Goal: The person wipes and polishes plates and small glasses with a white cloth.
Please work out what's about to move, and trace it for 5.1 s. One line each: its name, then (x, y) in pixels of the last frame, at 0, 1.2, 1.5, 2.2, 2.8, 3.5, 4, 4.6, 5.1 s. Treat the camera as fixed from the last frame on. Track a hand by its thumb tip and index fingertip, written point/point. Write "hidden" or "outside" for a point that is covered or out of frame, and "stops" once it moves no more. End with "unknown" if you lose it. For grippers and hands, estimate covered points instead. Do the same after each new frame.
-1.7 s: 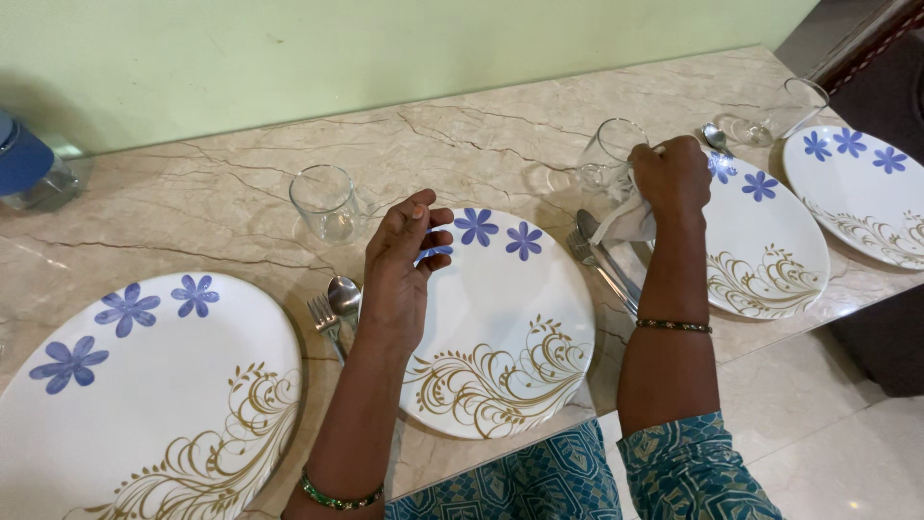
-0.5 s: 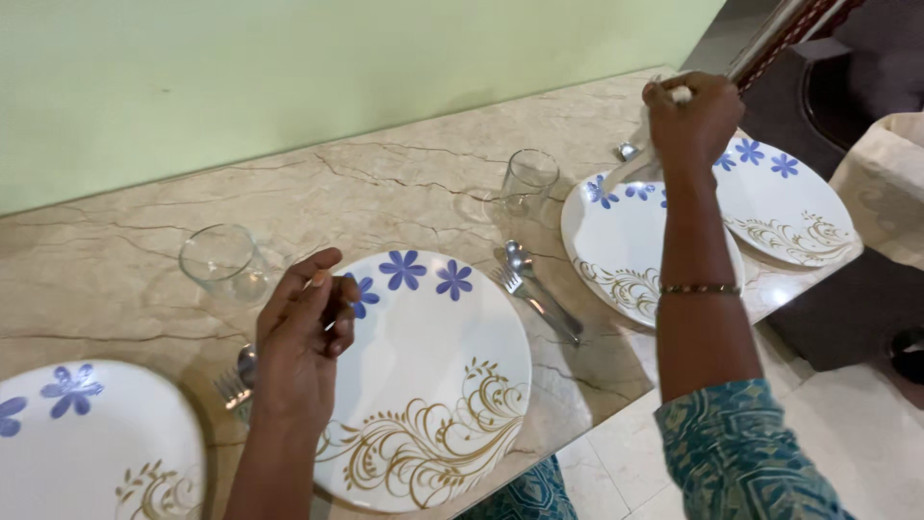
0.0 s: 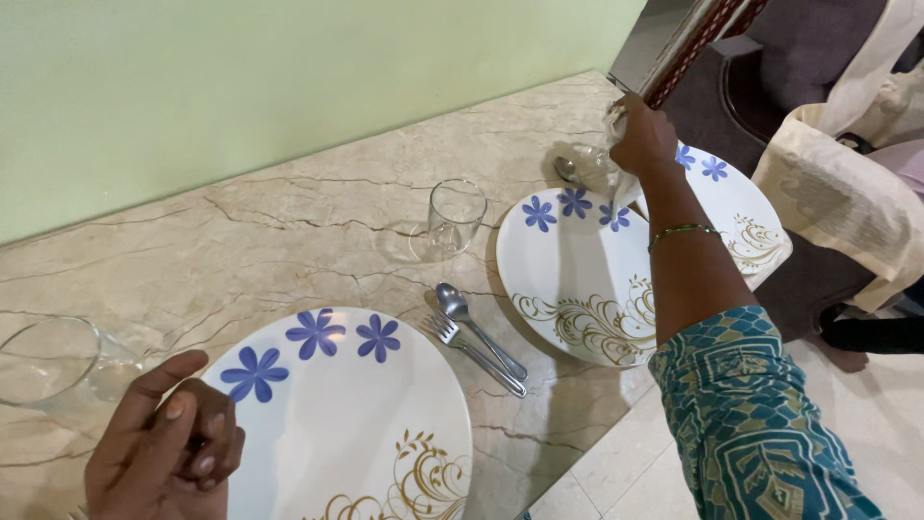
white cloth: (621, 156) (365, 343) (137, 470) (225, 475) (231, 453) (241, 426) (288, 345) (195, 510) (138, 450)
small clear drinking glass: (603, 152) (218, 390) (75, 443) (87, 482) (112, 447) (122, 445) outside (154, 474) (165, 471)
left hand: (176, 408)/(195, 362) (150, 418)/(159, 349) outside/(34, 379) outside (91, 477)/(51, 379) outside/(88, 387) outside (79, 454)/(151, 374) (117, 433)/(169, 383)
right hand: (618, 149)/(615, 109) (349, 329)/(363, 261) outside/(151, 418) (174, 506)/(154, 448) (192, 495)/(173, 415) (218, 489)/(213, 441) (282, 380)/(295, 345) (200, 474)/(152, 426) (169, 504)/(109, 471)

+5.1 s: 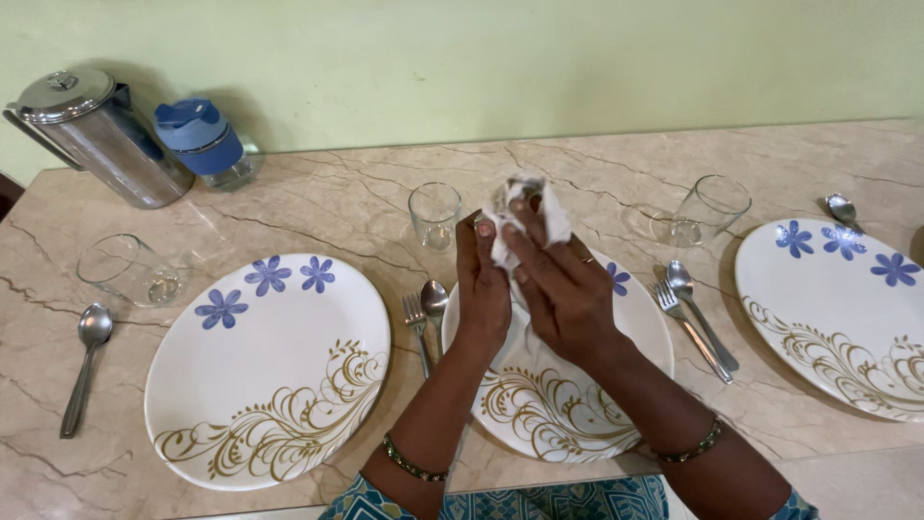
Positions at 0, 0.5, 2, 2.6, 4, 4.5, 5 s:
white cloth: (527, 224) (547, 287) (553, 231) (562, 200) (544, 230) (546, 279) (593, 247)
left hand: (484, 228)/(499, 221) (481, 233)/(484, 212) (526, 246)/(514, 227) (512, 238)/(527, 228) (488, 229)/(526, 229) (497, 234)/(518, 234) (482, 232)/(512, 223)
right hand: (523, 264)/(513, 227) (557, 235)/(552, 215) (560, 231)/(555, 207) (542, 252)/(541, 217) (541, 247)/(543, 210) (562, 227)/(557, 212) (620, 197)/(605, 205)

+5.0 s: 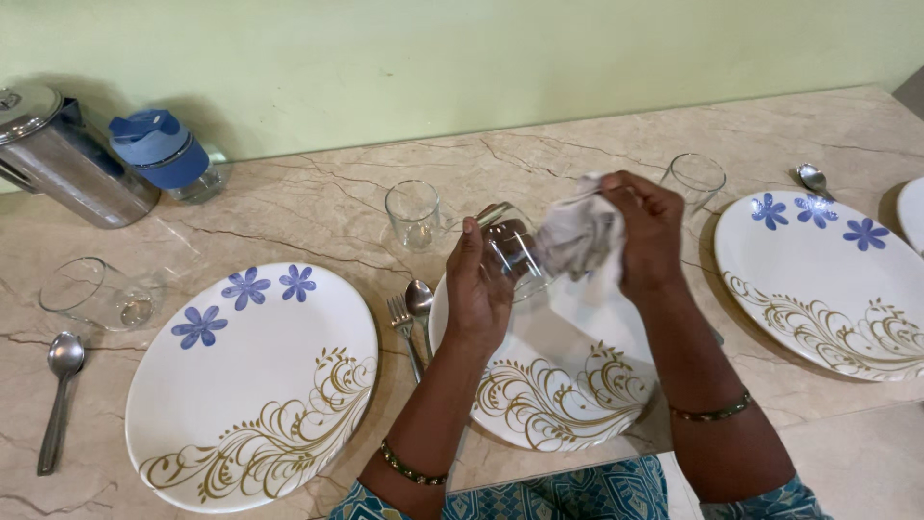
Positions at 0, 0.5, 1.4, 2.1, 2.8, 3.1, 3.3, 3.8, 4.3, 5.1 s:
white cloth: (583, 237) (523, 255) (501, 254) (506, 244) (529, 272) (540, 257) (524, 251) (516, 253) (546, 267) (521, 256)
small clear drinking glass: (511, 250) (500, 251) (495, 264) (495, 263) (507, 260) (513, 252) (493, 254) (494, 258) (520, 259) (508, 271)
left hand: (470, 226)/(500, 216) (452, 223)/(505, 216) (467, 224)/(499, 213) (460, 227)/(501, 218) (473, 229)/(490, 221) (482, 233)/(487, 221) (498, 235)/(491, 219) (497, 230)/(510, 230) (566, 268)/(523, 241) (453, 213)/(503, 226)
right hand: (609, 185)/(594, 193) (526, 249)/(518, 212) (490, 280)/(482, 246) (499, 260)/(502, 221) (523, 238)/(513, 207) (540, 224)/(531, 205) (524, 230)/(523, 206) (522, 244)/(519, 212) (544, 230)/(535, 231) (527, 256)/(501, 239)

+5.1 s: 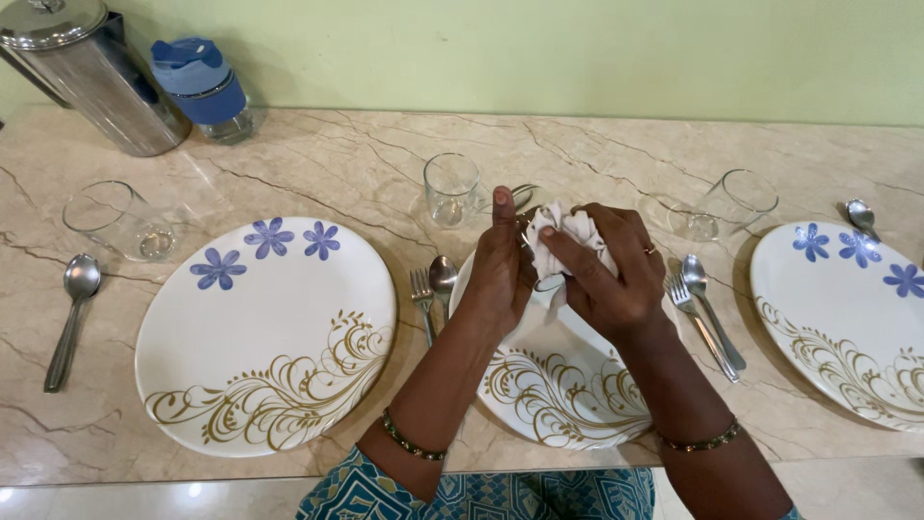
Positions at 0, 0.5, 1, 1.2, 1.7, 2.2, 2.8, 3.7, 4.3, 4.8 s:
white cloth: (566, 246) (606, 252) (606, 265) (609, 246) (599, 262) (544, 268) (570, 279) (536, 243) (583, 244) (564, 261)
small clear drinking glass: (546, 260) (557, 230) (566, 222) (564, 226) (549, 213) (535, 209) (545, 213) (536, 216) (536, 229) (543, 239)
left hand: (496, 194)/(544, 214) (507, 207)/(541, 201) (541, 221)/(536, 185) (534, 214)/(532, 168) (531, 204)/(515, 160) (486, 186)/(496, 149) (549, 224)/(530, 157) (519, 203)/(516, 166) (519, 207)/(525, 193) (511, 216)/(542, 205)
right hand: (570, 247)/(549, 225) (605, 217)/(601, 194) (592, 227)/(591, 201) (607, 215)/(604, 196) (608, 224)/(608, 194) (519, 293)/(555, 229) (555, 273)/(577, 233) (526, 279)/(532, 239) (572, 254)/(591, 209) (590, 214)/(563, 215)

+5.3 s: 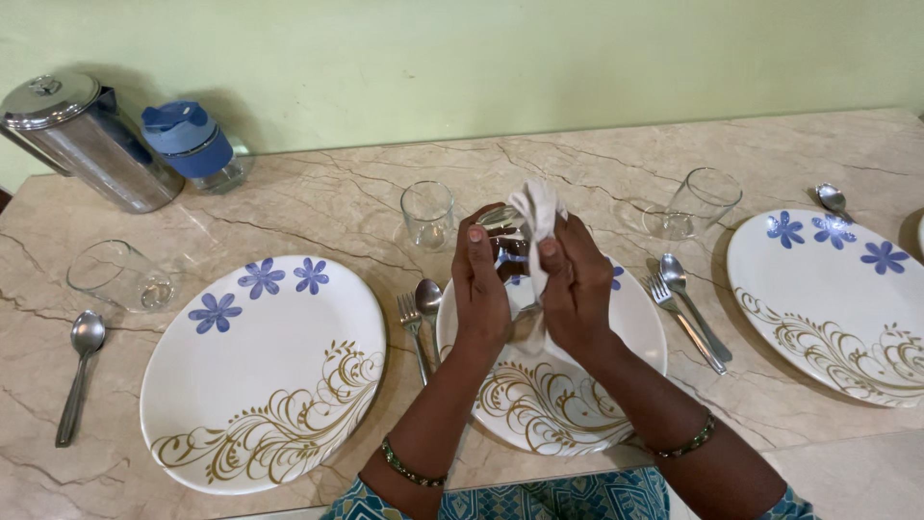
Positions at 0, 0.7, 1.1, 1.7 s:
white cloth: (539, 246) (552, 228) (549, 273) (553, 281)
small clear drinking glass: (508, 253) (515, 245) (520, 258) (526, 263)
left hand: (472, 227)/(505, 214) (495, 242)/(510, 236) (500, 240)/(527, 238) (498, 232)/(511, 236)
right hand: (541, 245)/(533, 218) (543, 242)/(551, 219) (559, 227)/(544, 236) (556, 224)/(536, 233)

